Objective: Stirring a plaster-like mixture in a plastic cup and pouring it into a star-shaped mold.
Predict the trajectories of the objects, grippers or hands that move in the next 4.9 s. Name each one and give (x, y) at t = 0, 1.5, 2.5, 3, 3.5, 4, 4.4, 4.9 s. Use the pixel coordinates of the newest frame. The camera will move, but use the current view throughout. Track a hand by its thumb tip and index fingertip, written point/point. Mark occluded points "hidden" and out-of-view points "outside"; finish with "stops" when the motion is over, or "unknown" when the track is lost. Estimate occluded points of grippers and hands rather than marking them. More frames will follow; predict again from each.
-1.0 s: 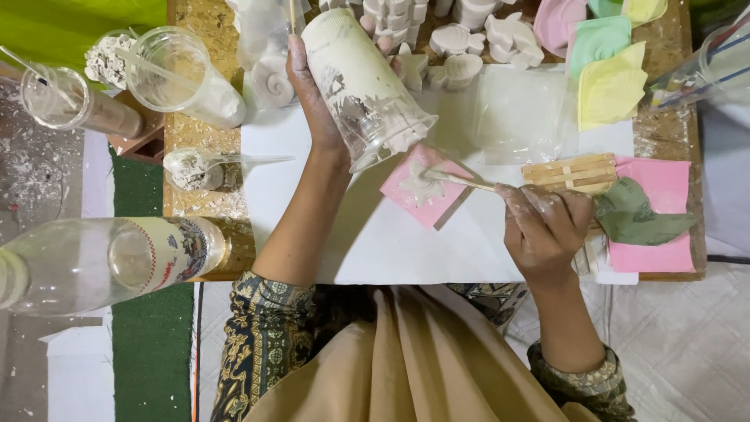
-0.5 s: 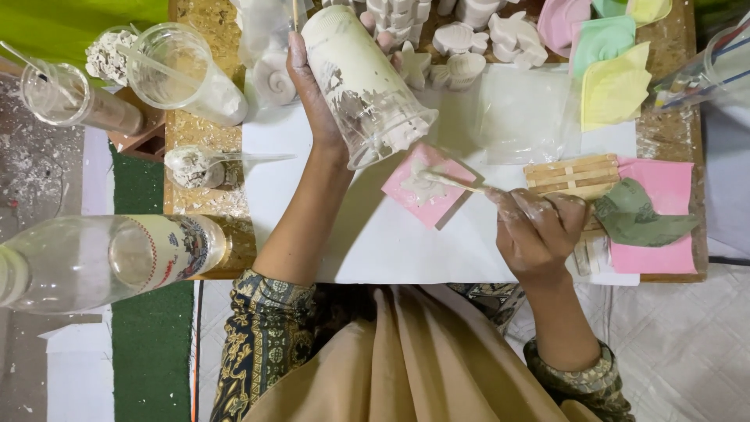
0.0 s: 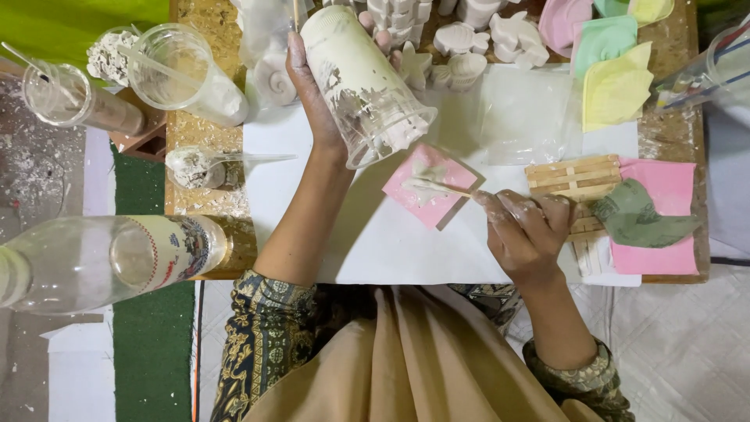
clear plastic cup of plaster: (363, 86) (367, 85) (378, 92) (389, 95) (392, 96) (398, 88) (395, 98) (397, 100)
wooden stirring stick: (451, 190) (481, 178) (421, 145) (409, 135) (392, 152) (395, 122) (424, 101) (419, 105)
left hand: (292, 36)/(362, 17) (295, 35)/(364, 17) (300, 52)/(361, 28) (319, 55)/(379, 45) (324, 53)/(386, 40) stops
right hand: (500, 192)/(477, 196) (525, 189)/(522, 183) (449, 177)/(438, 152) (447, 165)/(429, 161) (423, 180)/(425, 207) (447, 142)/(434, 164) (468, 113)/(455, 148) (459, 113)/(462, 156)

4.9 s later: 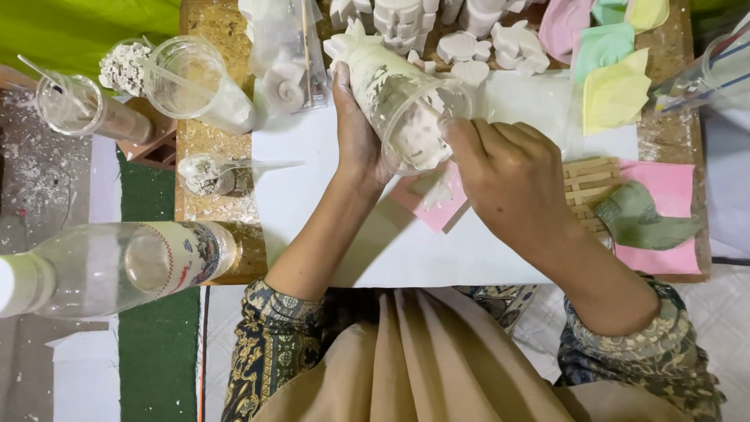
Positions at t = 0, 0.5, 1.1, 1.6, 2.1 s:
clear plastic cup of plaster: (407, 108) (377, 130) (357, 138) (361, 153) (353, 163)
wooden stirring stick: (431, 113) (397, 136) (373, 160) (364, 150) (329, 138)
left hand: (341, 61)/(395, 49) (316, 86)/(376, 72) (290, 106)/(348, 87) (299, 125)/(355, 114) (299, 138)/(352, 126)
right hand: (470, 120)/(473, 160) (452, 160)/(433, 177) (407, 177)/(410, 161) (427, 138)/(407, 157) (385, 154)/(380, 152)

